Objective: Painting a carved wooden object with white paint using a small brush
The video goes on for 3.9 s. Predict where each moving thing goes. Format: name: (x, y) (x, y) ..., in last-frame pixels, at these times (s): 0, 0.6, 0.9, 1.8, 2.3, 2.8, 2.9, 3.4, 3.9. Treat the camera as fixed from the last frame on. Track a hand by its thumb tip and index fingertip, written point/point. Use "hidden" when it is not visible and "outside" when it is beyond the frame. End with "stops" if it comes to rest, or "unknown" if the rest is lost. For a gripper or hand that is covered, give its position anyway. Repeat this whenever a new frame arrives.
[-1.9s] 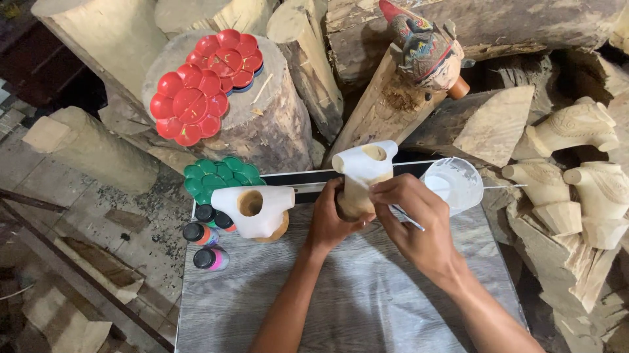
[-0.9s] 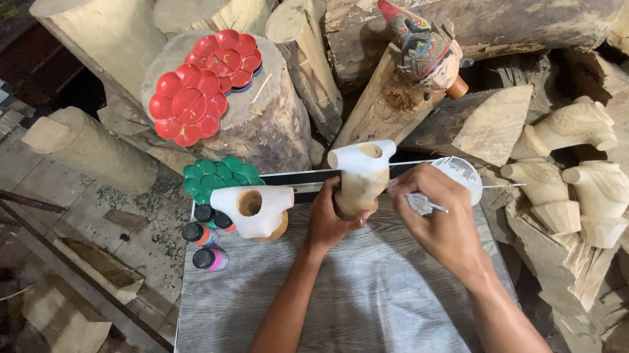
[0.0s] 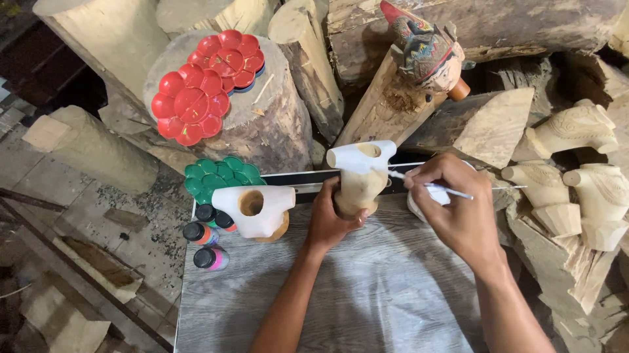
carved wooden puppet torso with white shoulders: (360, 177) (359, 177) (358, 179) (353, 181) (350, 177) (351, 177) (349, 176) (343, 171) (343, 171)
small white paintbrush: (430, 185) (413, 190) (437, 176) (447, 184) (482, 161) (467, 163) (477, 164) (407, 189) (387, 196)
left hand: (366, 216)/(344, 180) (367, 216)/(345, 180) (362, 214)/(343, 182) (354, 209)/(342, 183) (358, 206)/(339, 181) (359, 206)/(339, 182) (357, 205)/(338, 184) (354, 198)/(333, 178) (357, 200)/(333, 178)
right hand: (412, 183)/(416, 187) (401, 187)/(402, 195) (429, 176)/(431, 178) (440, 192)/(437, 190) (464, 167)/(470, 164) (462, 169)/(461, 167) (469, 169)/(470, 166) (390, 184)/(402, 190) (372, 192)/(383, 200)

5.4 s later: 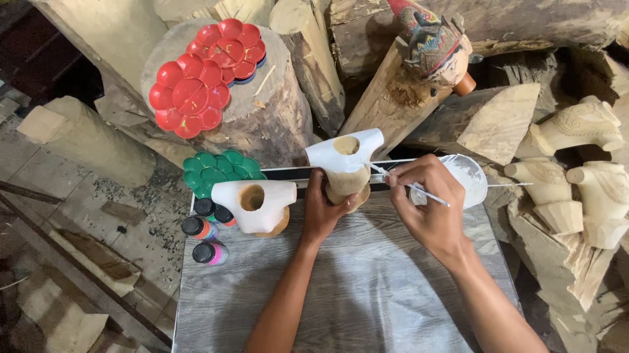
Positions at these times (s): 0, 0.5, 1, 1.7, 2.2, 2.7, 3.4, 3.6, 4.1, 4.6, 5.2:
small white paintbrush: (409, 184) (407, 179) (396, 195) (412, 176) (411, 173) (413, 179) (406, 177) (418, 176) (416, 176) (415, 174) (412, 168)
right hand: (390, 177)/(399, 185) (395, 172)/(403, 182) (379, 192)/(384, 199) (400, 170)/(406, 177) (399, 168)/(405, 176) (398, 172)/(406, 182) (395, 173)/(401, 180) (403, 169)/(412, 178) (397, 170)/(405, 178) (401, 167)/(409, 175) (406, 163)/(407, 170)

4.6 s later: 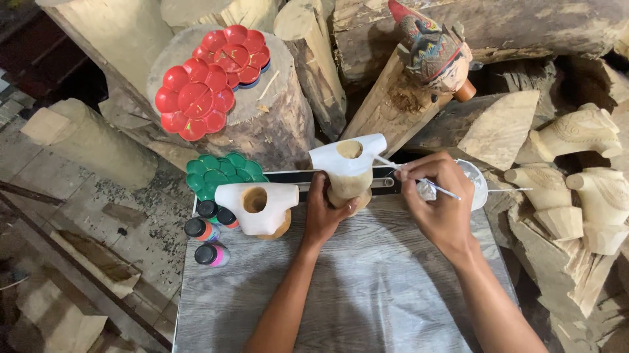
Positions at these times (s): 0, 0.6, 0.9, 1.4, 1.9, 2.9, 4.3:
small white paintbrush: (417, 177) (413, 172) (408, 182) (405, 191) (413, 187) (387, 199) (410, 179)
right hand: (403, 170)/(410, 179) (407, 167)/(409, 174) (391, 176)/(402, 183) (392, 188)/(393, 193) (397, 183)/(401, 189) (374, 199)/(375, 203) (403, 176)/(403, 181)

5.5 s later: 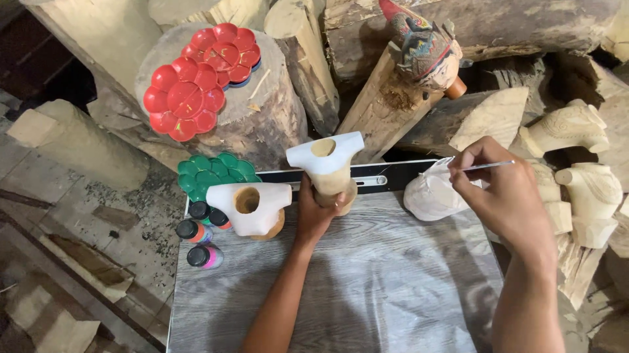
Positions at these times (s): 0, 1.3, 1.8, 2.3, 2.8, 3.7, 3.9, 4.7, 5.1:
small white paintbrush: (474, 168) (454, 169) (486, 153) (395, 193) (389, 196) (392, 192) (394, 198) (396, 202) (403, 207)
right hand: (456, 174)/(461, 174) (443, 179)/(441, 177) (467, 152)/(479, 154) (386, 185)/(402, 194) (383, 192)/(396, 201) (386, 184)/(397, 193) (387, 191)/(397, 197) (393, 201)/(396, 203) (401, 210)/(406, 207)

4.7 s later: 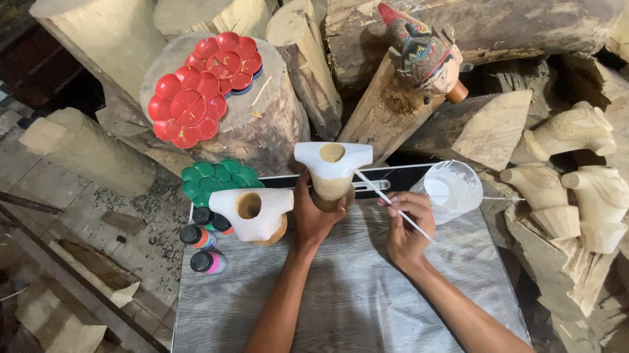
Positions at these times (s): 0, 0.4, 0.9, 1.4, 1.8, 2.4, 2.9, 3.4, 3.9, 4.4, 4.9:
right hand: (391, 206)/(395, 207) (400, 215)/(405, 211) (397, 215)/(395, 208) (399, 205)/(397, 200) (396, 209)/(394, 202) (398, 205)/(395, 201) (402, 201)/(400, 196) (394, 204)/(391, 200) (396, 193)/(393, 193) (399, 196)/(395, 194) (390, 197)/(386, 195)

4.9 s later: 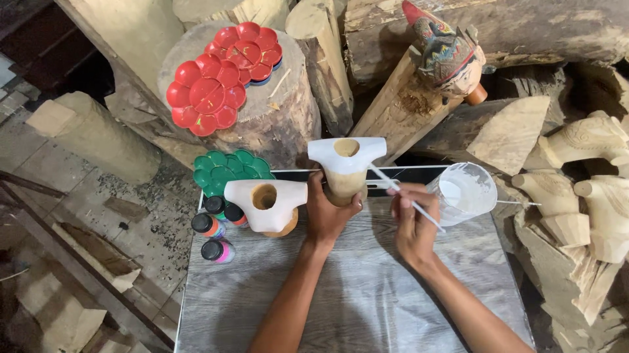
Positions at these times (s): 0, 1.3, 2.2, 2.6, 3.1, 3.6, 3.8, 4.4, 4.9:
small white paintbrush: (406, 198) (413, 197) (407, 198) (407, 190) (411, 200) (405, 197) (413, 196) (413, 186) (419, 194)
right hand: (406, 195)/(402, 192) (417, 197)/(411, 193) (409, 198)/(405, 194) (412, 191)/(408, 189) (414, 200)/(409, 196) (408, 196)/(402, 193) (419, 197)/(412, 192) (418, 189)/(412, 186) (421, 196)/(415, 191)

